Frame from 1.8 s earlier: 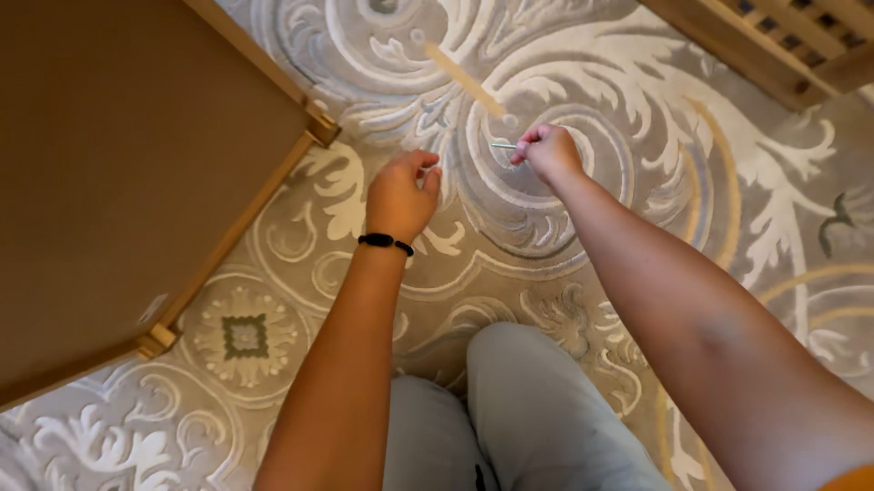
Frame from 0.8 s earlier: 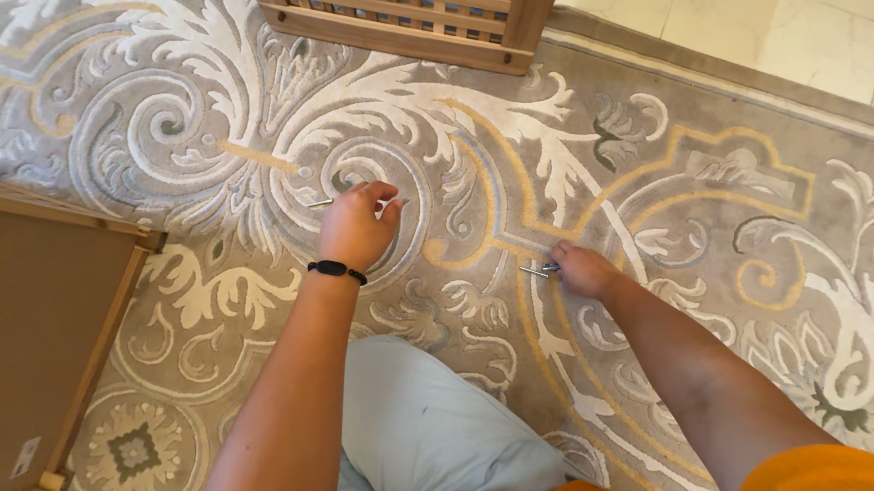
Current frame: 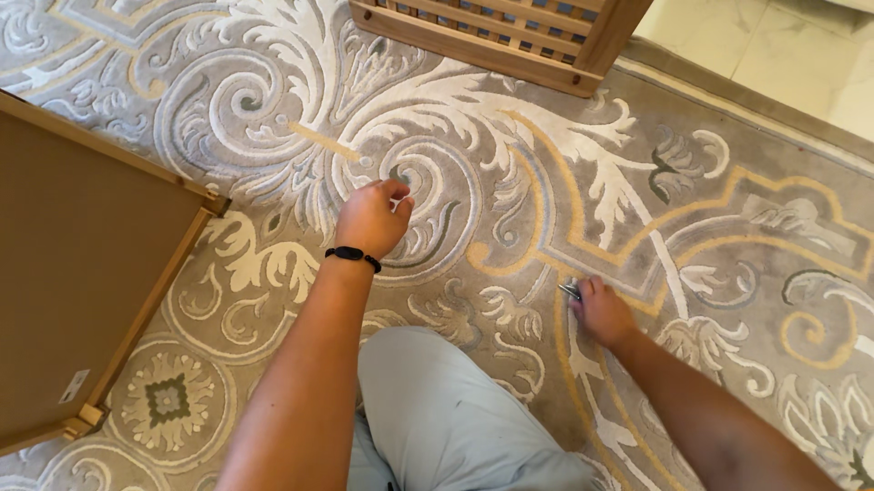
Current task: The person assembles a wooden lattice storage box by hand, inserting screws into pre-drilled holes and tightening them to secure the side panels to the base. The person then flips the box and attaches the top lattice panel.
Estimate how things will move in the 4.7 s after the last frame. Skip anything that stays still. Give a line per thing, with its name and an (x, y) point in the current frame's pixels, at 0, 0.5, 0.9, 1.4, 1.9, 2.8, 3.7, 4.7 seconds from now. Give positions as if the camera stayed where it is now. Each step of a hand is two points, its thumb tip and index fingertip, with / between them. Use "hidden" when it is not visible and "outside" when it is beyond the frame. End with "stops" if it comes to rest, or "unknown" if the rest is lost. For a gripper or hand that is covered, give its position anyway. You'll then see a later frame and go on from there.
metal Allen key: (397, 202) (383, 201) (340, 211) (333, 215) (186, 255) outside hidden outside
bunch of silver screws: (569, 289) (552, 272) (400, 188) (401, 195) (401, 195) hidden hidden hidden
left hand: (409, 201)/(404, 192) (386, 199)/(383, 193) (347, 211)/(343, 205) (338, 215)/(333, 207) (156, 239)/(145, 226) outside outside outside
right hand: (574, 305)/(582, 289) (566, 276)/(567, 273) (428, 186)/(425, 178) (453, 200)/(457, 173) (436, 183)/(425, 178) outside outside outside

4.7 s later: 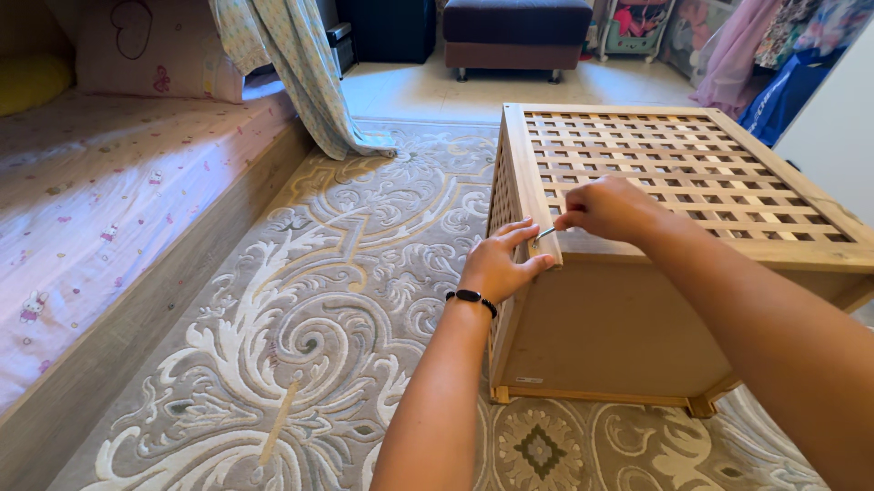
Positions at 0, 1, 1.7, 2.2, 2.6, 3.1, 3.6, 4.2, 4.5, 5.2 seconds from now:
left hand: (551, 264)/(536, 230) (540, 274)/(533, 232) (547, 280)/(536, 222) (539, 277)/(531, 219) (545, 278)/(532, 224) (544, 282)/(536, 223) (553, 281)/(533, 233) stops
right hand: (560, 226)/(579, 222) (541, 267)/(523, 253) (533, 217)/(544, 211) (567, 255)/(577, 251) (525, 212)/(533, 203) (588, 229)/(583, 232) (517, 231)/(519, 227) (525, 203)/(535, 202) (572, 253)/(576, 251) (557, 248)/(562, 244)

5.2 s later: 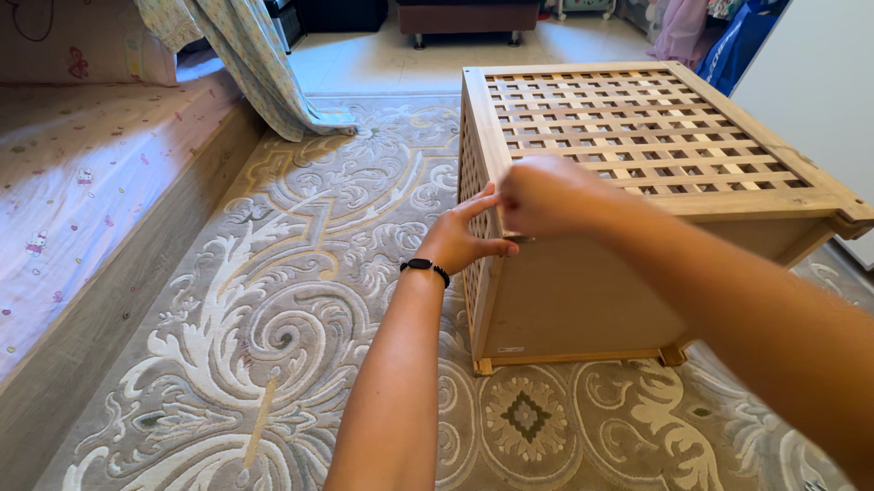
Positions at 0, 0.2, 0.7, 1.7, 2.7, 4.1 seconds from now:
right hand: (516, 220)/(521, 215) (546, 202)/(558, 199) (487, 208)/(494, 210) (537, 177)/(535, 180) (469, 187)/(474, 181) (513, 191)/(541, 200)

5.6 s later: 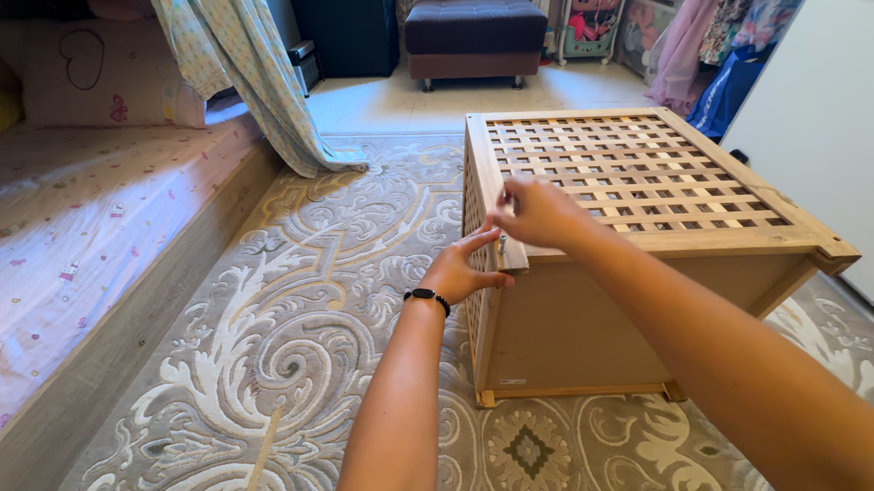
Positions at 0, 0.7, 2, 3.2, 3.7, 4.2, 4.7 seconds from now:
wooden lattice panel: (617, 175) (617, 175) (617, 175) (617, 175) (617, 175) (617, 175) (524, 213)
silver screw: (501, 243) hidden (614, 279) outside hidden hidden hidden
left hand: (510, 287)/(498, 232) (509, 286)/(501, 233) (494, 291)/(484, 239) (834, 395)/(833, 373) (759, 273)/(776, 253) (415, 196)/(389, 192) (421, 242)/(405, 239)
right hand: (495, 218)/(506, 208) (494, 239)/(516, 235) (628, 271)/(630, 273) outside outside (797, 294)/(799, 294) (637, 245)/(653, 245)

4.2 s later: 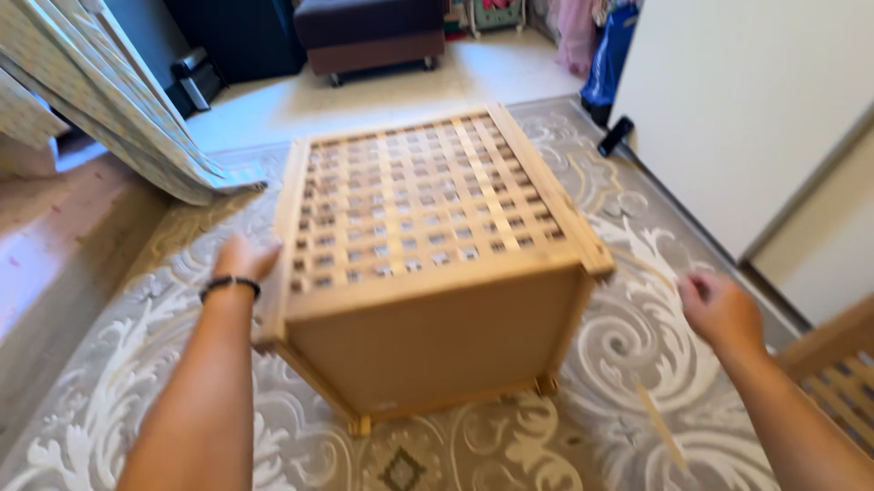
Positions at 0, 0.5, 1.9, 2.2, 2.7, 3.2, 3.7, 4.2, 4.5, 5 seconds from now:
wooden lattice panel: (417, 205) (407, 229) (403, 223) (404, 221) (402, 223) (404, 225) (412, 231) (410, 226) (411, 226) (405, 203)
left hand: (287, 237)/(261, 235) (312, 279)/(296, 276) (316, 270)/(287, 255) (314, 271)/(287, 257) (313, 271)/(285, 257) (316, 272)/(288, 259) (319, 273)/(301, 265) (315, 276)/(295, 269) (317, 274)/(298, 268) (312, 258)/(287, 248)
right hand: (681, 284)/(687, 281) (535, 247)/(553, 243) (535, 244)/(560, 235) (534, 244)/(555, 239) (534, 243)/(556, 238) (538, 243)/(557, 240) (525, 233)/(543, 241) (524, 223)/(540, 235) (527, 225)/(546, 236) (530, 189)/(536, 200)

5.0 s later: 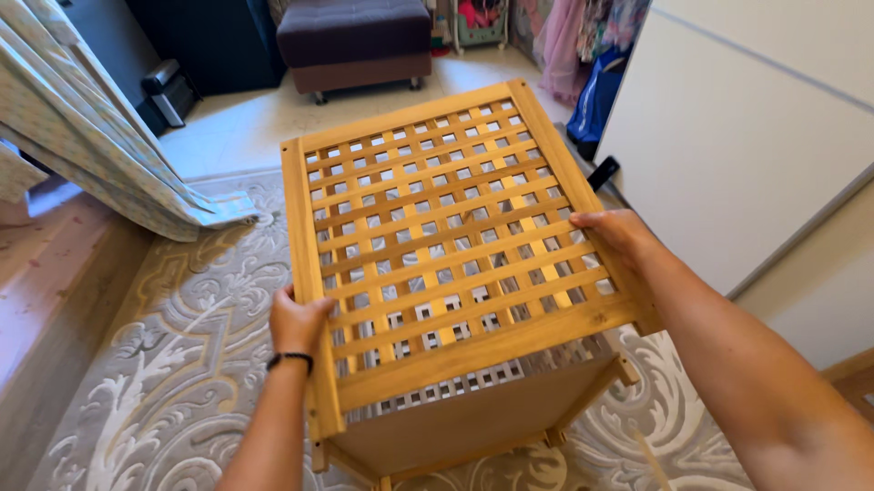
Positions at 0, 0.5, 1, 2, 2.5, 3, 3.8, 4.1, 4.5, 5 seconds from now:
wooden lattice box frame: (464, 416) (464, 416) (464, 416) (464, 416) (464, 416) (464, 416) (444, 341) (448, 341) (435, 335) (391, 340)
wooden lattice panel: (444, 243) (551, 263) outside outside outside (836, 424) stops
left hand: (333, 301)/(301, 288) (364, 245)/(362, 257) (721, 231)/(703, 239) (864, 309)/(824, 319) (846, 308)/(785, 310) (661, 259)/(656, 256) (319, 375)/(303, 384) (316, 380)/(303, 390) (277, 395)/(261, 410) (268, 371)/(232, 373)
right hand: (576, 219)/(578, 228) (702, 258)/(701, 276) outside outside outside (842, 461)/(835, 463) (602, 326)/(594, 311) (603, 326)/(595, 308) (575, 319)/(568, 302) (496, 312)/(502, 294)

